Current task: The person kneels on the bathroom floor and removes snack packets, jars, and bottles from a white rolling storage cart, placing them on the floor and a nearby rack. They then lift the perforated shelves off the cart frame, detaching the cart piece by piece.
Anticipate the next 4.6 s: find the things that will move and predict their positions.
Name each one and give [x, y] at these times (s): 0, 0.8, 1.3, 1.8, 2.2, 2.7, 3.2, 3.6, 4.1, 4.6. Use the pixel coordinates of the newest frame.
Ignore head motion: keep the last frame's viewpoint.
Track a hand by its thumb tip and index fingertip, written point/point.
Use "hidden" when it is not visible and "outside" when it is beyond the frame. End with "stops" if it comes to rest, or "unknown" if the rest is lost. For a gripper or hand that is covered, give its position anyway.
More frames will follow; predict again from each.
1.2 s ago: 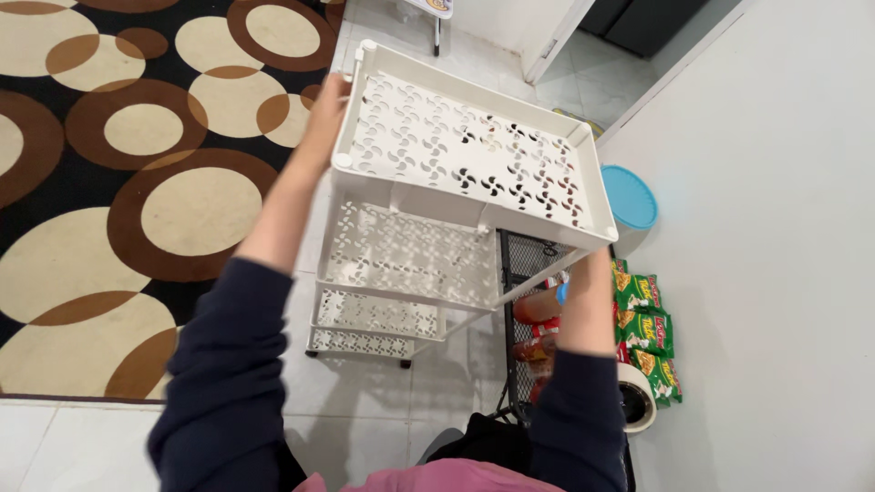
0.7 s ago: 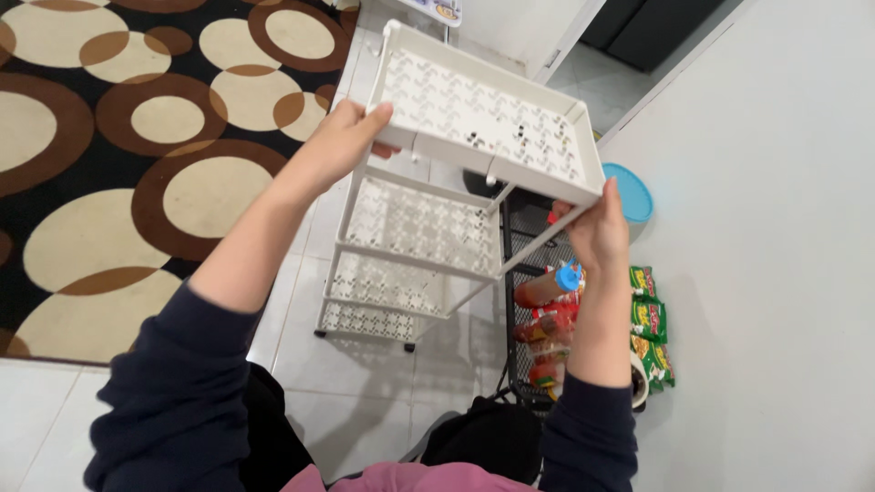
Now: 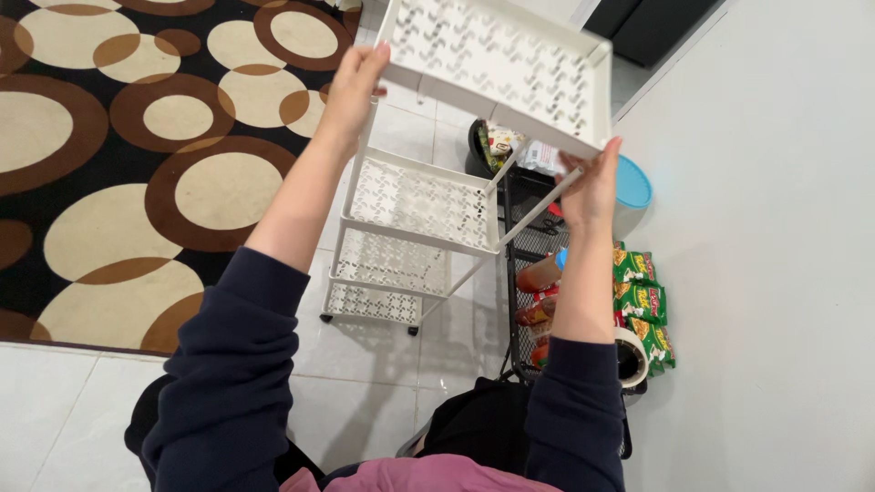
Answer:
white perforated shelf tray: [495, 66] [471, 269] [422, 338] [408, 342] [397, 352] [393, 347] [393, 347] [393, 347] [393, 347] [403, 325]
white rolling storage cart: [417, 216] [417, 216] [417, 201] [406, 170] [403, 172] stops
left hand: [383, 46]/[388, 55] [377, 299]/[376, 275] [380, 241]/[416, 211] [370, 212]/[399, 178] [374, 215]/[397, 183] [370, 224]/[394, 186] [344, 232]/[331, 182] [355, 295]/[335, 254] [371, 305]/[370, 270] [365, 311]/[341, 319]
right hand: [621, 144]/[583, 134] [556, 338]/[553, 314] [477, 364]/[478, 355] [441, 364]/[440, 350] [433, 361]/[435, 351] [442, 335]/[441, 327] [486, 297]/[483, 289] [427, 341]/[429, 341] [402, 350]/[407, 355] [401, 344]/[402, 351]

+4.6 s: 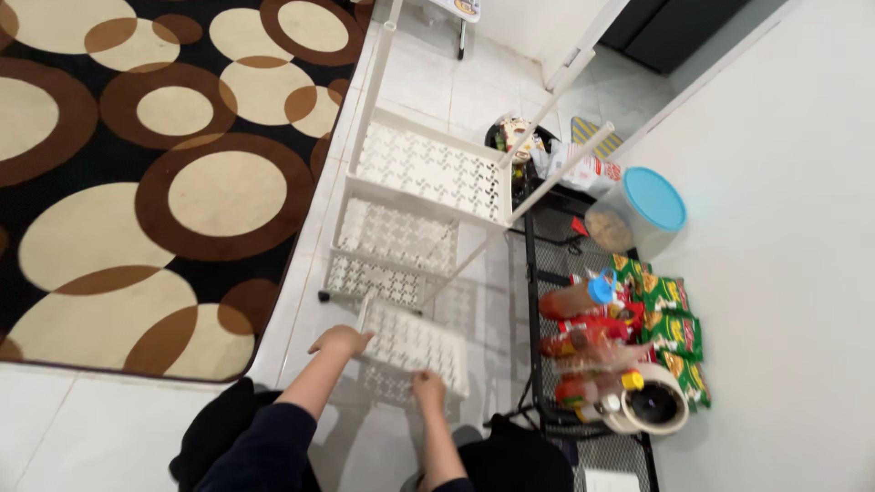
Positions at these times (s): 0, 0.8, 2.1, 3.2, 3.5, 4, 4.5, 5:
white perforated shelf tray: [414, 344] [444, 303] [575, 482] [623, 456] stops
white rolling storage cart: [427, 184] [427, 184] [427, 184] [427, 184] [419, 172] [415, 190] [416, 198] [418, 203]
left hand: [377, 331]/[349, 338] [376, 316]/[370, 315] outside/[518, 458] [394, 231]/[388, 205] [414, 212]/[435, 179] [425, 219]/[444, 200] [418, 230]/[438, 219] [421, 228]/[438, 221]
right hand: [412, 366]/[412, 374] [535, 358]/[528, 348] outside [524, 260]/[534, 244] [486, 202]/[507, 183] [493, 222]/[500, 223] [496, 238]/[502, 231] [502, 236]/[507, 223]

